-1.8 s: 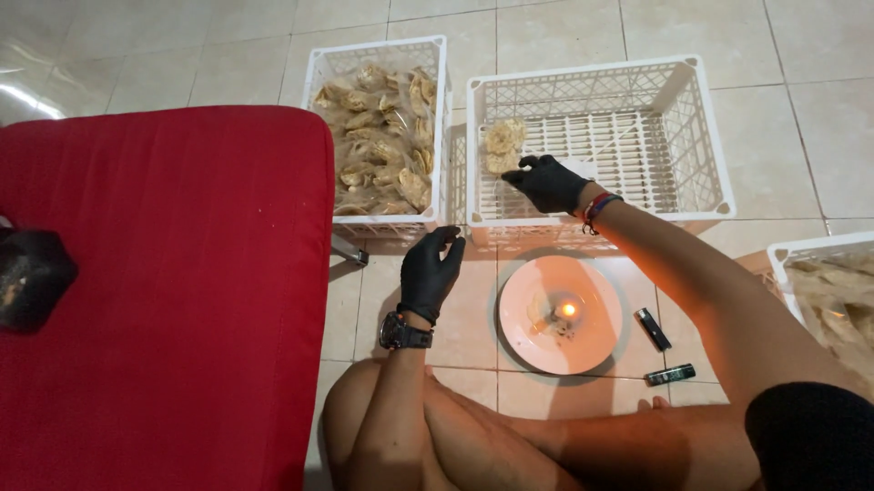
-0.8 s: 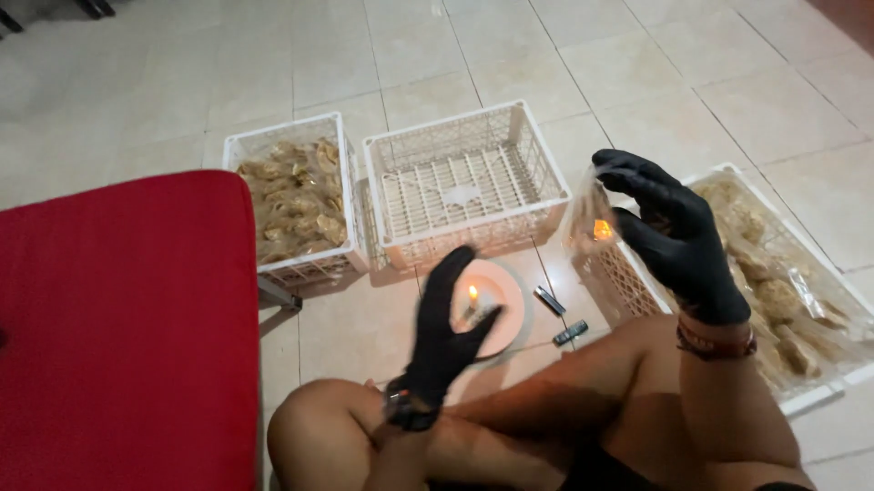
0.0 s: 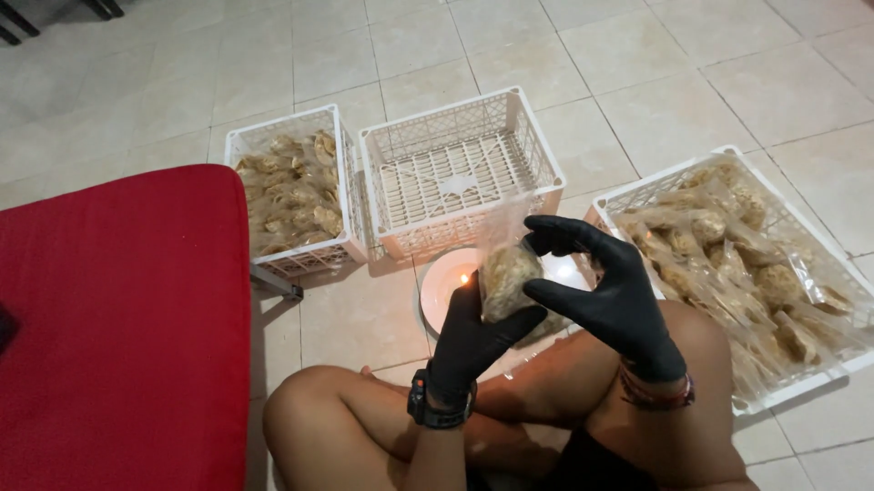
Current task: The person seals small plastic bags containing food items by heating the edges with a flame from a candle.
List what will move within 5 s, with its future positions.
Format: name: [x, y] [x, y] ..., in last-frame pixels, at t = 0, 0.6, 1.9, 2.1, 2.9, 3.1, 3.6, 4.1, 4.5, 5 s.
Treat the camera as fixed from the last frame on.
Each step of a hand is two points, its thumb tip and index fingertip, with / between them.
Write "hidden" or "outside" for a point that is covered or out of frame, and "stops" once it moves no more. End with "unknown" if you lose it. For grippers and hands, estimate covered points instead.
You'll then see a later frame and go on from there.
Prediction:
small clear plastic bag of crackers: [511, 280] [501, 293] [494, 315] [489, 309] [491, 302] [492, 298] [493, 303] [500, 318] [490, 321] [493, 328]
left hand: [541, 311]/[523, 270] [532, 317]/[513, 292] [521, 326]/[499, 296] [512, 319]/[489, 295] [478, 276]/[481, 265] [471, 264]/[489, 259] [458, 263]/[481, 263] [469, 272]/[481, 260] [455, 274]/[476, 270] [459, 287]/[473, 277]
right hand: [524, 282]/[541, 213] [508, 295]/[519, 223] [516, 289]/[503, 234] [492, 303]/[486, 234] [496, 265]/[508, 260] [501, 260]/[512, 253] [516, 247]/[520, 245] [506, 265]/[507, 267] [504, 280]/[500, 265] [513, 282]/[502, 267]

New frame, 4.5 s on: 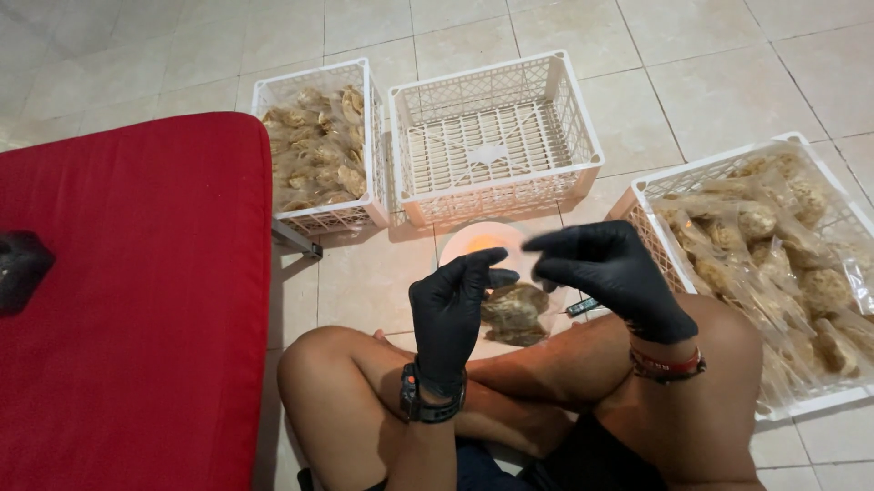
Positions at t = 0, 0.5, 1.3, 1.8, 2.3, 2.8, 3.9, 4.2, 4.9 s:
small clear plastic bag of crackers: [516, 308] [518, 315] [530, 315] [523, 302] [508, 288] [509, 298] [549, 288] [538, 290] [507, 294]
left hand: [482, 254]/[504, 252] [485, 268]/[500, 259] [467, 286]/[500, 289] [494, 289]/[499, 274] [483, 275]/[478, 257] [492, 286]/[482, 258] [529, 262]/[527, 257] [516, 271]/[516, 267] [481, 263]/[480, 259]
right hand: [532, 265]/[530, 249] [542, 268]/[532, 251] [587, 274]/[570, 277] [554, 286]/[557, 268] [545, 281]/[537, 214] [526, 274]/[526, 260] [558, 256]/[558, 245] [555, 264]/[558, 256] [519, 267]/[517, 256]

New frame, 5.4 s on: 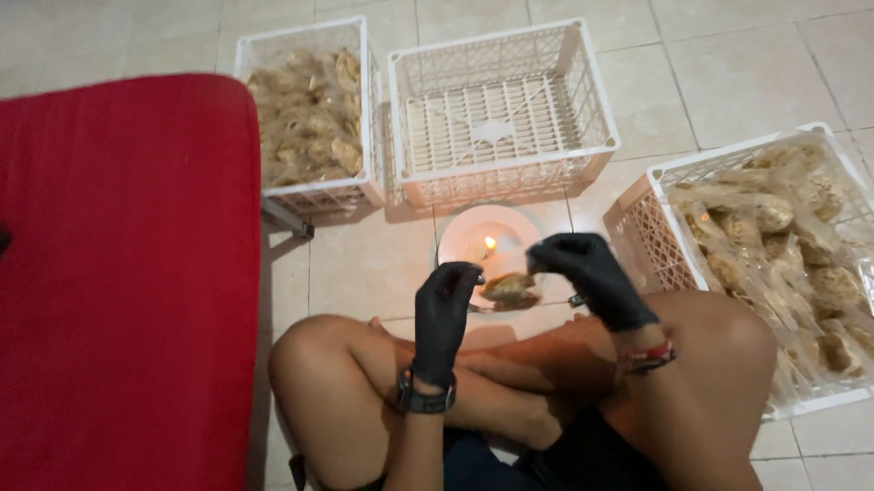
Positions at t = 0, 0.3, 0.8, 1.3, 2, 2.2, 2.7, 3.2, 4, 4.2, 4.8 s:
small clear plastic bag of crackers: [509, 288] [512, 304] [488, 301] [476, 299] [475, 295] [477, 294] [481, 288] [480, 284] [482, 282] [485, 281] [504, 269]
left hand: [471, 265]/[478, 264] [470, 285]/[480, 286] [454, 285]/[456, 285] [445, 279]/[447, 281] [445, 281]/[444, 281] [446, 281]/[444, 279] [446, 279]/[447, 280] [447, 276]/[449, 279] [450, 274]/[449, 275] [451, 271]/[451, 271] [475, 254]/[474, 253]
right hand: [525, 250]/[528, 256] [519, 266]/[522, 268] [498, 259]/[501, 263] [495, 263]/[495, 269] [487, 259]/[489, 265] [488, 259]/[491, 262] [490, 249]/[490, 256] [492, 246]/[490, 255] [495, 245]/[492, 252] [497, 243]/[495, 250] [521, 238]/[520, 245]

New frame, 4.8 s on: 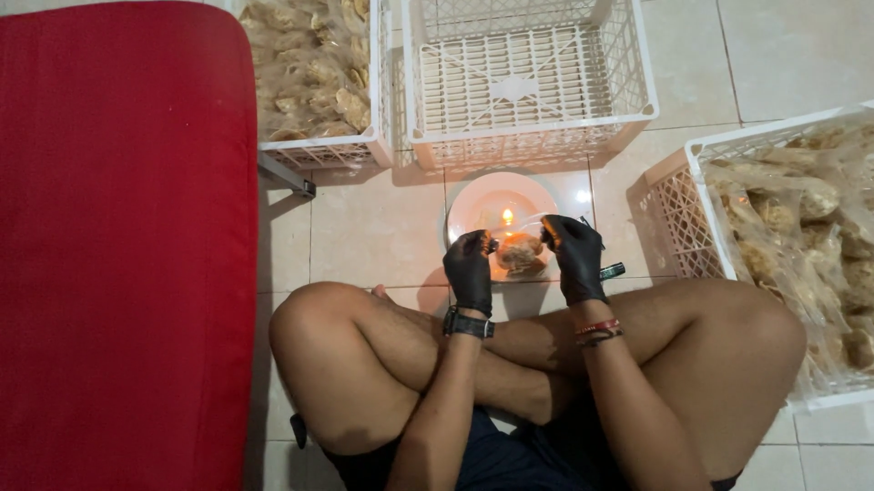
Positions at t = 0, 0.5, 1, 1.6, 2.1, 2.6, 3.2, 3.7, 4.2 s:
small clear plastic bag of crackers: [519, 251] [545, 253] [542, 252] [526, 251] [501, 254] [481, 259] [527, 246] [542, 249] [504, 253]
left hand: [489, 233]/[488, 232] [516, 227]/[517, 230] [515, 225]/[517, 230] [499, 231]/[498, 228] [474, 234]/[470, 233] [453, 241]/[451, 241] [504, 231]/[498, 228] [516, 223]/[517, 228] [474, 234]/[472, 233]
right hand: [540, 219]/[539, 227] [573, 224]/[574, 230] [567, 221]/[569, 227] [550, 219]/[551, 227] [522, 221]/[523, 227] [505, 223]/[506, 229] [552, 219]/[553, 222] [568, 219]/[571, 222] [524, 223]/[527, 225]

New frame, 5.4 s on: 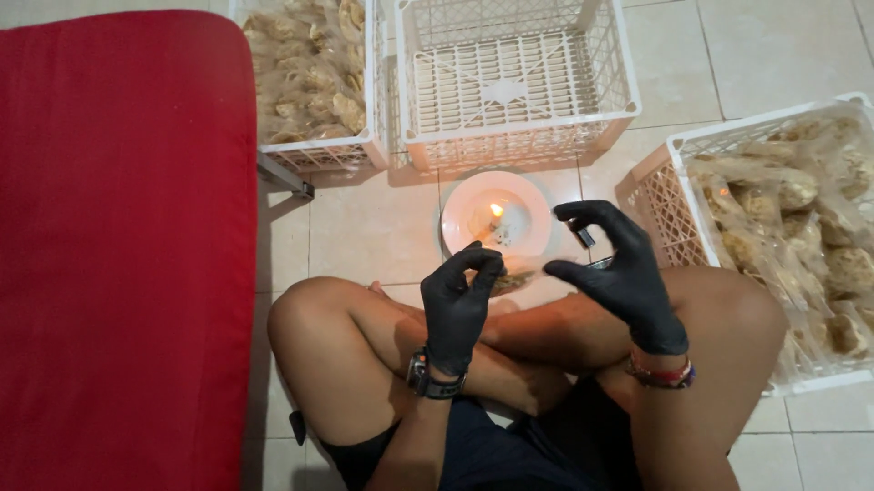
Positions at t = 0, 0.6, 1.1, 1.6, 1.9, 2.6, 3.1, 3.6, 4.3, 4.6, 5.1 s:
small clear plastic bag of crackers: [515, 273] [653, 295] [838, 288] outside [790, 284] [774, 219] [776, 205] [837, 140] outside [871, 125] [793, 145]
left hand: [497, 258]/[498, 258] [571, 281]/[574, 278] [665, 279]/[672, 280] [697, 339]/[712, 267] [678, 315]/[682, 281] [668, 257]/[654, 222] [672, 239]/[655, 202] [712, 172]/[687, 134] [809, 131]/[803, 107] [761, 159]/[766, 139] [697, 158]/[701, 164]
right hand: [533, 269]/[552, 221] [571, 298]/[583, 251] [679, 312]/[659, 277] [751, 311]/[739, 286] [857, 290]/outside outside outside [873, 246]/outside [781, 179]/[773, 160] [786, 170]/[782, 163] [785, 167]/[782, 163]

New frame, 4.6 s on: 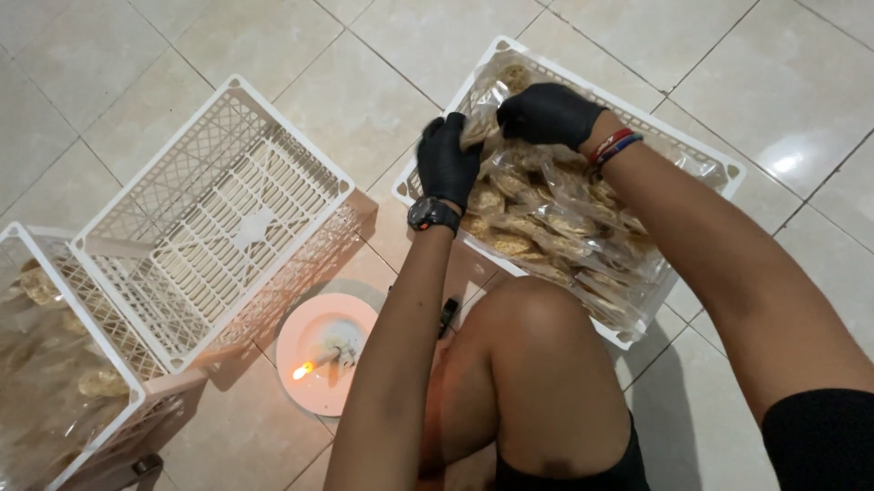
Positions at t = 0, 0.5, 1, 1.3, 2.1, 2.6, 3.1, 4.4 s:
small clear plastic bag of crackers: [478, 125] [469, 145] [447, 156] stops
white plastic crate filled with bagged crackers: [563, 191] [563, 191] [563, 191] [563, 191] [563, 191] [563, 191] [563, 191] [563, 162]
left hand: [480, 142]/[468, 125] [448, 161]/[455, 163] [429, 158]/[423, 163] [448, 146]/[438, 123] [449, 163]/[422, 139] [447, 225]/[401, 209] [455, 343]/[427, 306] outside
right hand: [509, 131]/[502, 127] [504, 132]/[501, 128] [502, 131]/[458, 119] [502, 137]/[461, 128] [476, 128]/[487, 131] [516, 72]/[504, 37] [741, 219]/[772, 193] [660, 244]/[688, 237]

